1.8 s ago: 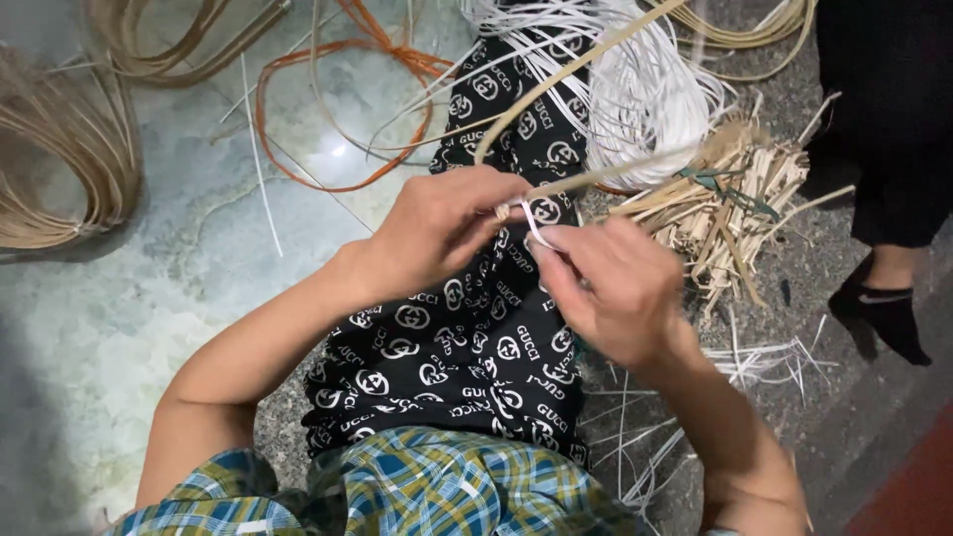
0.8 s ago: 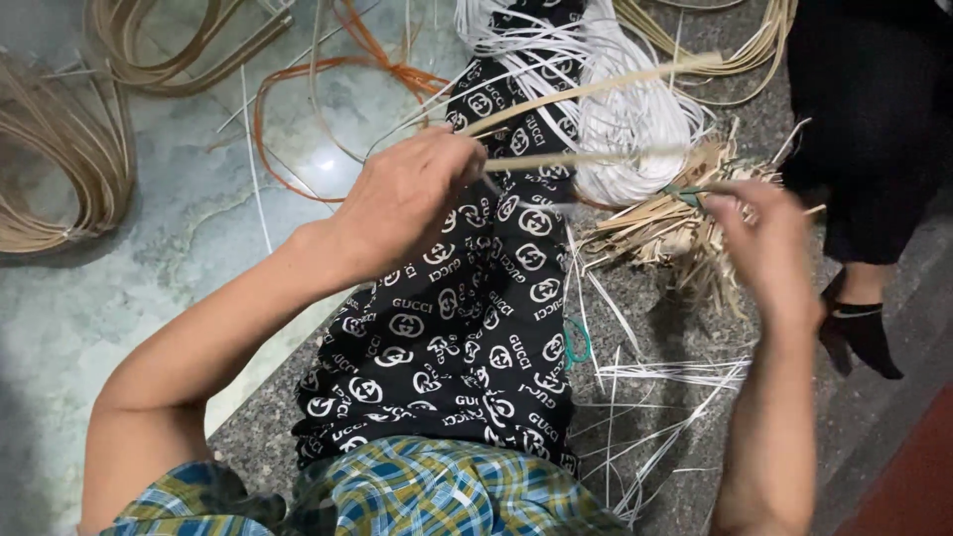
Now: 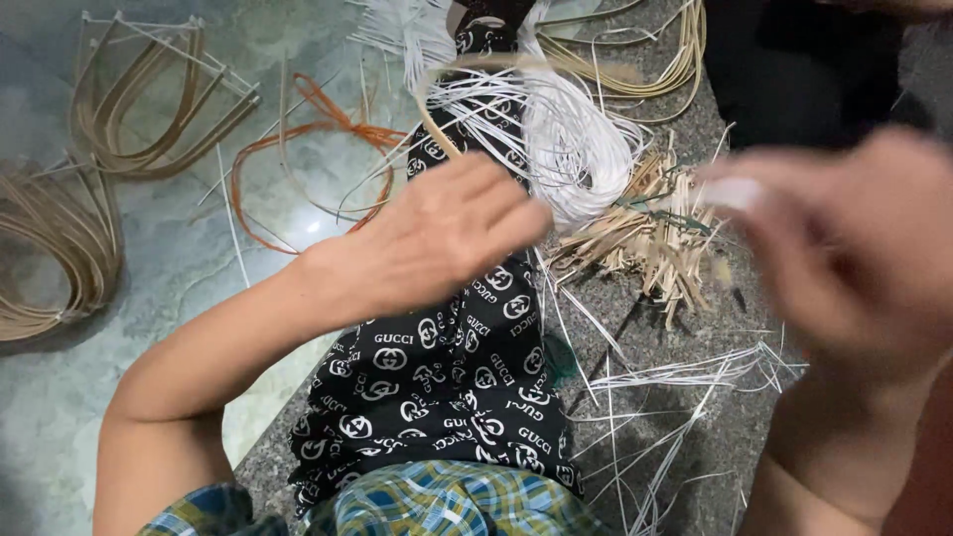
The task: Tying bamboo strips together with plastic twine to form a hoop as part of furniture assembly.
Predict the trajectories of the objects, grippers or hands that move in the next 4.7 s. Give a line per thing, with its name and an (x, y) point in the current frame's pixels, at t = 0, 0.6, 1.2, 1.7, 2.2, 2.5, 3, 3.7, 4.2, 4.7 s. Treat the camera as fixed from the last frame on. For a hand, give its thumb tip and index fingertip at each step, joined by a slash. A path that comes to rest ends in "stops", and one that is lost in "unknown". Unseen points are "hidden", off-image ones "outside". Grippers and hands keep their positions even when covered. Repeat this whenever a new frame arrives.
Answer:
curved bamboo strip frame with crossbar: (469, 63) (494, 98) (554, 176) (553, 141) (478, 102) (526, 145) (529, 113) (491, 95) (489, 110) (491, 133)
white plastic twine strand: (722, 194) (765, 194) (607, 245) (564, 252) (540, 285) (593, 248) (549, 254) (500, 292) (575, 270) (521, 233)
left hand: (511, 231)/(523, 218) (521, 262)/(543, 246) (514, 293)/(543, 283) (504, 261)/(530, 251) (484, 232)/(508, 219) (498, 281)/(521, 276) (495, 262)/(516, 249) (461, 227)/(471, 207) (426, 169)/(437, 149) (491, 230)/(497, 198)
right hand: (699, 203)/(698, 184) (683, 231)/(657, 242) (668, 199)/(641, 194) (578, 274)/(575, 286) (567, 332)/(574, 359) (622, 215)/(609, 220) (572, 269)/(562, 279) (512, 355)/(508, 392) (706, 382)/(693, 388) (524, 263)/(517, 233)

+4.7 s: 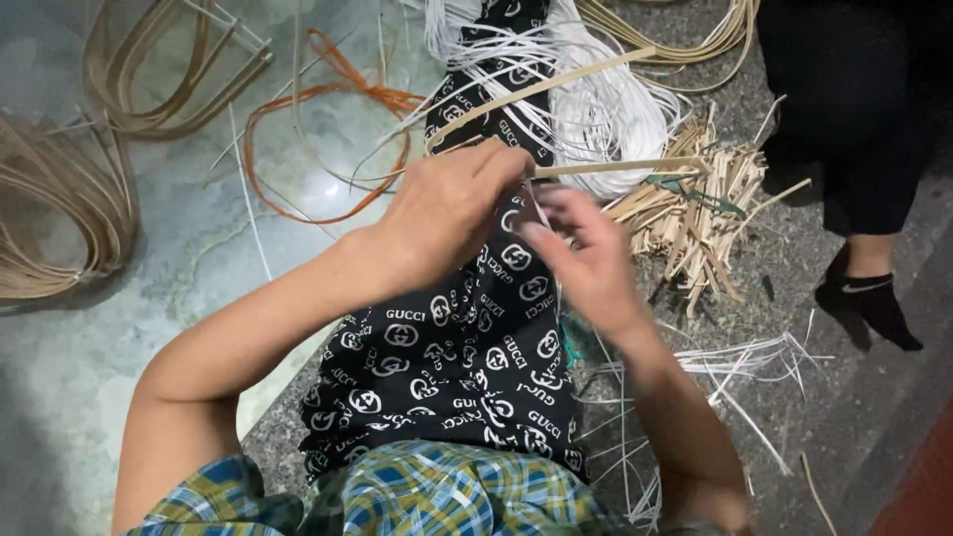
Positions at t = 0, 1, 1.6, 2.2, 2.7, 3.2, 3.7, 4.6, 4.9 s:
curved bamboo strip frame with crossbar: (514, 97) (486, 140) (462, 134) (459, 129) (451, 142) (464, 157) (469, 160) (456, 176) (490, 155)
white plastic twine strand: (539, 208) (509, 224) (493, 265) (520, 143) (536, 151) (542, 176) (528, 203) (523, 187) (501, 232)
left hand: (508, 206)/(517, 171) (461, 212)/(475, 190) (440, 201)/(461, 159) (468, 225)/(465, 214) (467, 237)/(476, 215) (476, 243)/(485, 223) (471, 239)/(490, 209) (454, 241)/(475, 212) (451, 226)/(471, 195)
right hand: (541, 242)/(535, 209) (526, 226)/(521, 244) (523, 320)/(514, 318) (568, 85)/(556, 101) (577, 104)/(563, 134) (578, 140)/(573, 160) (547, 202)/(542, 216) (553, 168)/(551, 171) (503, 244)/(486, 219)

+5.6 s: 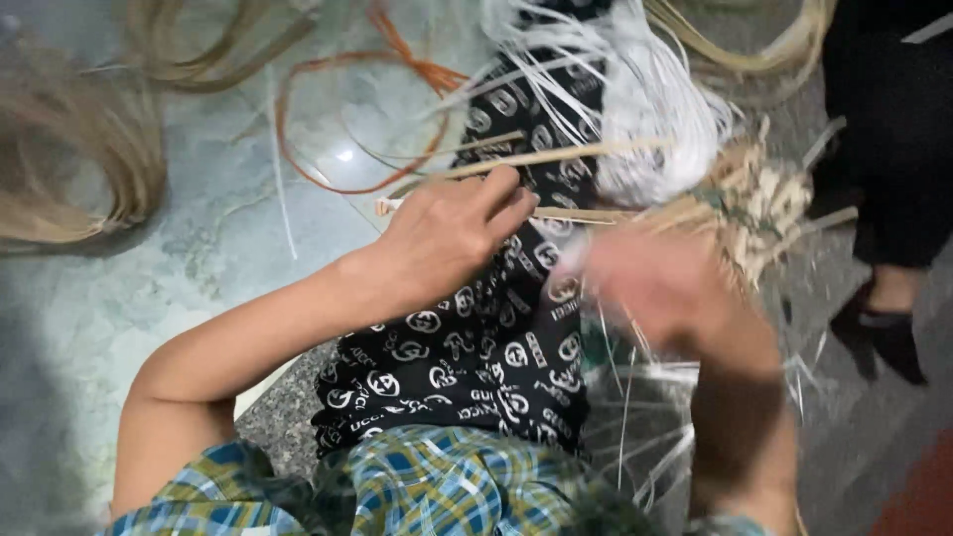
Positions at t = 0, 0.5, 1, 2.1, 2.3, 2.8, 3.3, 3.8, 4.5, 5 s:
curved bamboo strip frame with crossbar: (514, 161) (502, 166) (547, 179) (507, 153) (512, 181) (524, 175) (520, 179) (513, 166) (527, 191) (524, 169)
white plastic twine strand: (554, 253) (580, 182) (545, 235) (621, 262) (573, 212) (542, 258) (539, 289) (587, 272) (551, 277) (565, 257)
left hand: (496, 231)/(520, 197) (514, 254)/(529, 228) (507, 240)/(533, 212) (506, 247)/(531, 220) (527, 263)/(545, 238) (513, 254)/(542, 219) (496, 253)/(532, 223) (511, 263)/(535, 243) (529, 272)/(546, 256) (540, 268)/(558, 250)
right hand: (571, 244)/(559, 263) (617, 156)/(601, 184) (560, 243)/(557, 246) (612, 254)/(599, 292) (593, 215)/(591, 227) (552, 288)/(536, 278) (560, 317)/(548, 330) (594, 277)/(574, 290) (556, 292)/(554, 302) (577, 263)/(582, 246)

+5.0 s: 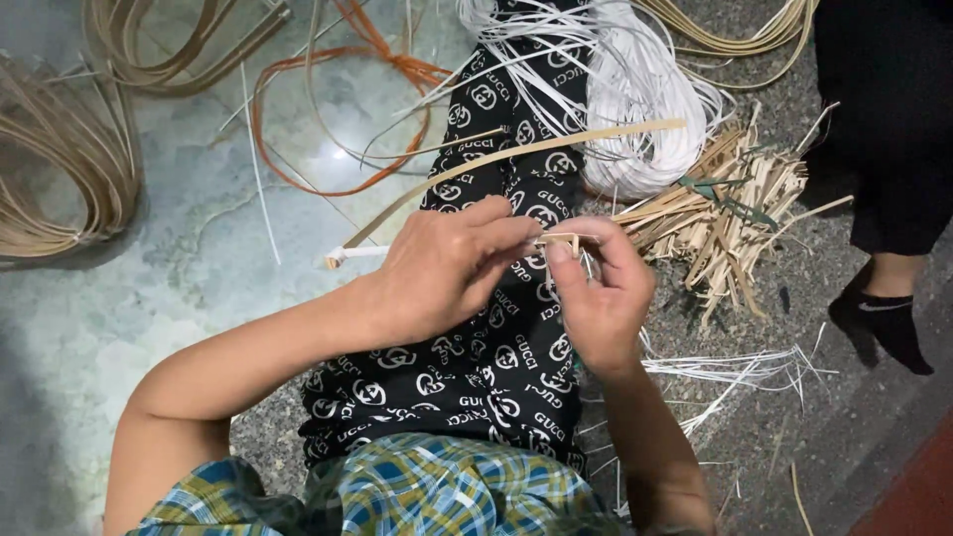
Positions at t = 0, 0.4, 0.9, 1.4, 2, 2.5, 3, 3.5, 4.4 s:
curved bamboo strip frame with crossbar: (491, 156) (491, 162) (483, 154) (473, 155) (462, 158) (453, 124) (456, 133) (437, 159) (452, 148)
white plastic twine strand: (542, 243) (542, 259) (562, 237) (569, 237) (561, 225) (576, 255) (585, 219) (506, 307) (544, 241)
left hand: (516, 257)/(533, 236) (522, 250)/(543, 227) (522, 275)/(524, 255) (508, 275)/(523, 251) (519, 282)/(508, 268) (518, 275)/(492, 269) (521, 277)/(498, 270) (470, 264)/(500, 222) (506, 281)/(518, 255)
right hand: (554, 248)/(558, 231) (533, 269)/(540, 222) (590, 204)/(585, 217) (606, 217)/(586, 244) (612, 184)/(597, 207) (626, 252)/(610, 273) (653, 176)/(630, 198) (519, 361)/(511, 374) (560, 234)/(552, 241)

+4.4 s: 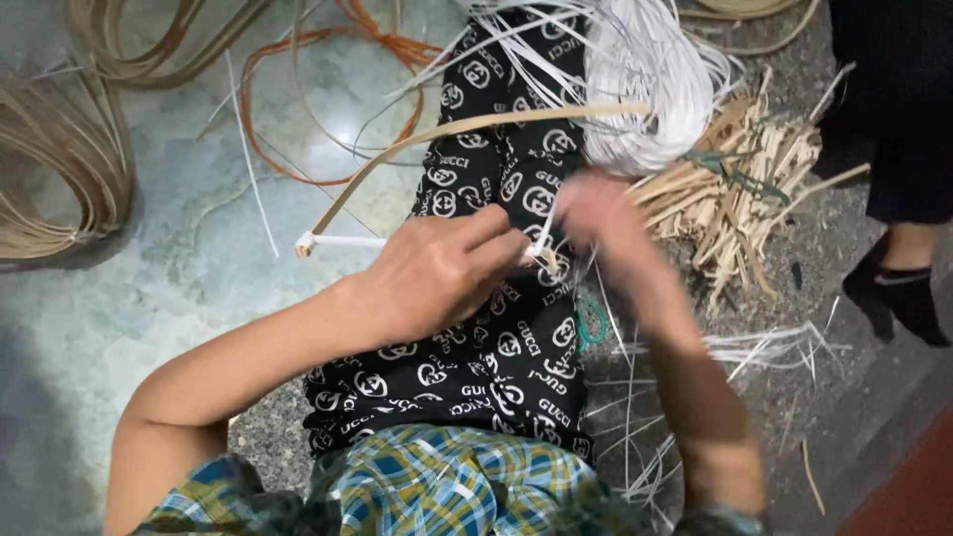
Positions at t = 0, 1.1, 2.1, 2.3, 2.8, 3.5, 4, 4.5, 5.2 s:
curved bamboo strip frame with crossbar: (447, 128) (452, 118) (450, 123) (463, 121) (457, 141) (458, 125) (429, 233) (393, 208) (310, 294)
white plastic twine strand: (548, 223) (562, 181) (531, 312) (561, 295) (599, 304) (630, 271) (665, 288) (596, 340) (585, 346)
left hand: (507, 267)/(519, 241) (531, 283)/(518, 271) (516, 273)/(534, 254) (537, 264)/(548, 258) (572, 261)/(587, 263) (619, 270)/(634, 258) (562, 59)/(566, 28) (560, 187)/(607, 170) (531, 328)/(539, 299)
right hand: (564, 215)/(556, 223) (595, 104)/(597, 123) (537, 355)/(541, 379) (574, 298)/(575, 285) (586, 269)/(591, 273) (649, 231)/(647, 222) (677, 242)/(670, 233) (590, 284)/(592, 289) (556, 296)/(566, 292)

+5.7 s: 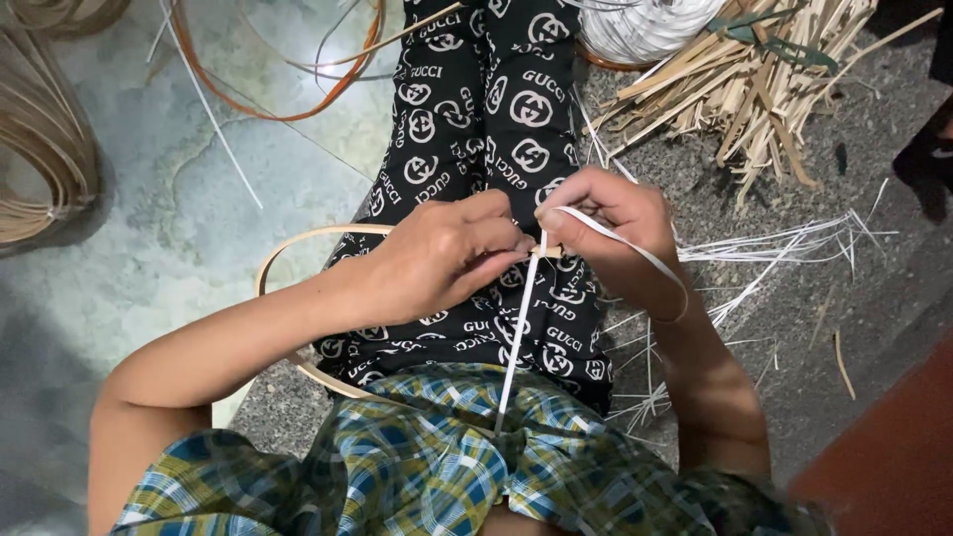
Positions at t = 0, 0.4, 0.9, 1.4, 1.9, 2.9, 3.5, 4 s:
curved bamboo strip frame with crossbar: (264, 271) (265, 269) (278, 270) (282, 269) (277, 271) (279, 387) stops
white plastic twine strand: (618, 241) (566, 285) (615, 254) (546, 195) (552, 304) (555, 210) (559, 238) (552, 207)
left hand: (515, 261)/(519, 250) (508, 271)/(527, 252) (507, 275)/(549, 248) (497, 277)/(548, 247) (486, 285)/(546, 249) (532, 220)/(558, 203) (536, 244)/(566, 237) (528, 212)/(556, 200)
right hand: (549, 216)/(548, 218) (554, 226)/(547, 230) (562, 224)/(562, 235) (621, 238)/(619, 232) (568, 326)/(558, 325) (563, 210)/(570, 183) (582, 233)/(572, 221) (569, 216)/(565, 202)

